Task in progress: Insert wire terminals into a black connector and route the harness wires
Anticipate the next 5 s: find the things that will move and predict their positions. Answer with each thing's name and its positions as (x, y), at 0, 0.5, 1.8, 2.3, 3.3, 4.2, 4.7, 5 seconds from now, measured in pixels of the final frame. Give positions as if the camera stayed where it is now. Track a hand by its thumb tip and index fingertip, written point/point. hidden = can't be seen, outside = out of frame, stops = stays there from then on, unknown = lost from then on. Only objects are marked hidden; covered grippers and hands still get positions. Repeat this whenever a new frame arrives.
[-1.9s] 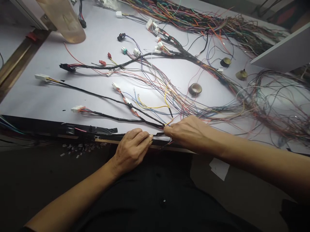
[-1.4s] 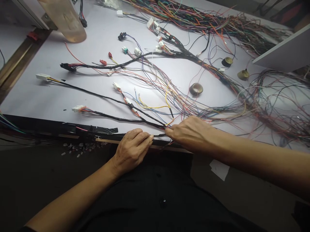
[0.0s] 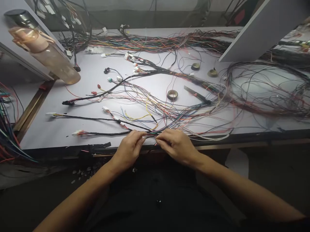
black utility knife: (197, 95) (197, 95) (197, 95) (197, 95) (189, 88) (156, 136) (157, 137) (153, 137)
branched multicolored wire harness: (157, 131) (158, 132) (161, 133) (160, 133) (155, 133) (153, 134) stops
left hand: (145, 138)/(149, 137) (148, 142)/(153, 140) (149, 150)/(158, 142) (149, 147)/(154, 142) (135, 149)/(142, 144) (140, 153)/(145, 148) (139, 152)/(146, 149) (142, 154)/(147, 151)
right hand: (158, 139)/(157, 141) (155, 140)/(155, 141) (157, 140)/(156, 143) (162, 140)/(157, 144) (192, 92)/(190, 92) (169, 140)/(168, 143) (170, 138)/(169, 142) (165, 137)/(165, 142)

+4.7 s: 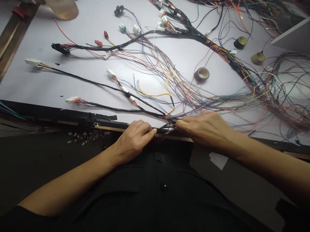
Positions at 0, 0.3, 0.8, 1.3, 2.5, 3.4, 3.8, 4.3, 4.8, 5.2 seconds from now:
black utility knife: (173, 121) (170, 120) (167, 120) (166, 119) (219, 70) (221, 80) stops
branched multicolored wire harness: (170, 118) (170, 118) (168, 117) (168, 117) (172, 118) (183, 120) (184, 121) (184, 120) (185, 119) (182, 121)
left hand: (150, 134)/(158, 132) (154, 136)/(158, 133) (155, 136)/(156, 134) (155, 136)/(156, 133) (159, 129)/(159, 129) (170, 136)/(171, 135) (173, 136)/(171, 134) (177, 135)/(172, 134) (175, 135)/(173, 132) (176, 127)/(175, 134)
right hand: (188, 126)/(184, 130) (184, 123)/(180, 129) (181, 120)/(180, 125) (181, 118)/(181, 125) (222, 73)/(223, 71) (183, 126)/(175, 130) (181, 126)/(175, 139) (185, 126)/(175, 129) (185, 129)/(177, 128) (182, 128)/(174, 137)

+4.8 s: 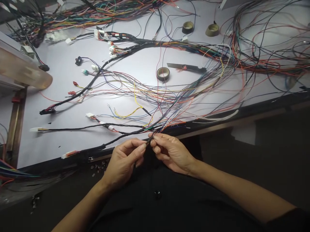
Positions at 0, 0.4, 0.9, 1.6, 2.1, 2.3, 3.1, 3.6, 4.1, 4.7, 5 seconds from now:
left hand: (147, 147)/(147, 145) (149, 138)/(155, 143) (154, 127)/(157, 132) (145, 139)/(147, 134) (145, 145)/(151, 137) (145, 145)/(152, 136) (142, 138)/(145, 137) (146, 142)/(147, 147) (145, 142)/(149, 145) (155, 121)/(154, 128) (149, 120)/(153, 126)
right hand: (154, 138)/(151, 138) (152, 138)/(153, 147) (152, 144)/(154, 156) (151, 146)/(148, 150) (150, 139)/(150, 138) (149, 139)/(149, 139) (152, 137)/(149, 137) (146, 135)/(148, 141) (149, 144)/(151, 149) (146, 150)/(151, 154) (155, 138)/(155, 138)

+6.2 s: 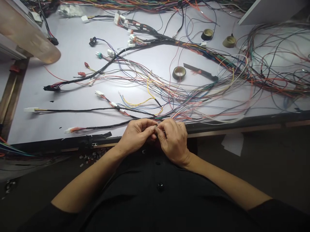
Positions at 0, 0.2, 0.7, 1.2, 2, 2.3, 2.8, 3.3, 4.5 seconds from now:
branched multicolored wire harness: (161, 117) (161, 118) (162, 118) (161, 119) (162, 121) (163, 121) (163, 121) (167, 121) (155, 123)
left hand: (160, 129)/(159, 125) (159, 129)/(160, 124) (158, 130)/(158, 134) (157, 133)/(156, 140) (159, 135)/(159, 140) (157, 135)/(158, 140) (157, 140)/(154, 148) (157, 139)/(158, 147) (141, 135)/(143, 131)
right hand: (158, 128)/(159, 131) (162, 125)/(164, 127) (160, 125)/(162, 126) (159, 130)/(159, 130) (160, 134)/(163, 137) (162, 137)/(162, 139) (158, 135)/(164, 145) (176, 130)/(189, 141) (217, 159)/(218, 169)

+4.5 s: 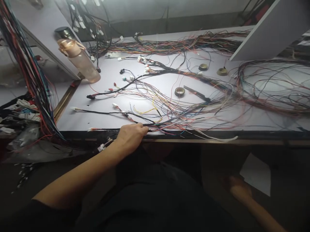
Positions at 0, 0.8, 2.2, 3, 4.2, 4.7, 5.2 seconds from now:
black utility knife: (197, 94) (197, 94) (197, 94) (173, 100) (154, 113) (157, 113) (164, 112)
branched multicolored wire harness: (157, 126) (152, 124) (158, 113) (157, 115) (153, 116) (155, 115) (157, 115)
left hand: (145, 133)/(147, 131) (128, 136)/(135, 132) (142, 118)/(148, 113) (143, 123)/(148, 117) stops
right hand: (221, 176)/(223, 188) (156, 142)/(154, 142) (213, 103)/(211, 103) (175, 99)/(177, 102) (161, 108)/(161, 113) (166, 109)/(165, 113) (171, 109)/(171, 113)

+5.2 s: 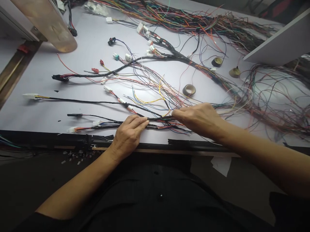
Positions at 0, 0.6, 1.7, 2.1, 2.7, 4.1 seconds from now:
black utility knife: (170, 117) (159, 119) (182, 109) (201, 85) (211, 88) (211, 88)
branched multicolored wire harness: (163, 121) (161, 122) (162, 121) (164, 120) (160, 120) (165, 127)
left hand: (142, 127)/(152, 122) (144, 128)/(151, 123) (143, 127)/(150, 121) (156, 119)/(154, 119) (156, 117)/(151, 122) (167, 127)/(156, 131)
right hand: (181, 114)/(180, 118) (172, 118)/(169, 121) (190, 111)/(187, 112) (201, 82)/(202, 84) (164, 120)/(164, 119) (170, 125)/(166, 125)

